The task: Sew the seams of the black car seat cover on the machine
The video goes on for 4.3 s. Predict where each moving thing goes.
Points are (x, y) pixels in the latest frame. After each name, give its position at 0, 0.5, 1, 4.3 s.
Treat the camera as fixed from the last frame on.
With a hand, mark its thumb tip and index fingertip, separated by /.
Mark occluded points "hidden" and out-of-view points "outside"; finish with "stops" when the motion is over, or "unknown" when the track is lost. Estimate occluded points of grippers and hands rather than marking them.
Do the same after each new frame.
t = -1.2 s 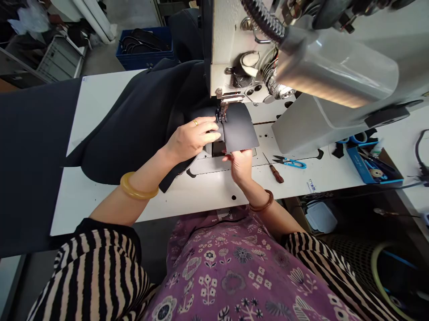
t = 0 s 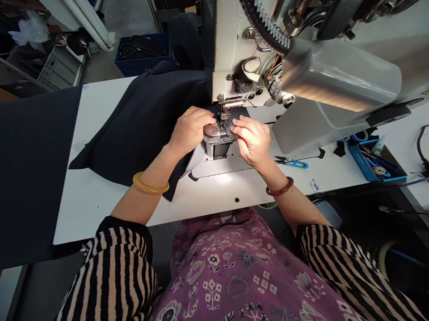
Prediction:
black car seat cover panel: (151, 125) (143, 121) (141, 124) (148, 95)
blue thread snips: (293, 163) (293, 163) (293, 163) (334, 165)
left hand: (208, 118)/(214, 125) (211, 121)/(215, 126) (186, 107)/(185, 101) unknown
right hand: (240, 133)/(230, 131) (242, 140)/(232, 133) (220, 198)/(211, 196) (317, 166)/(315, 157)

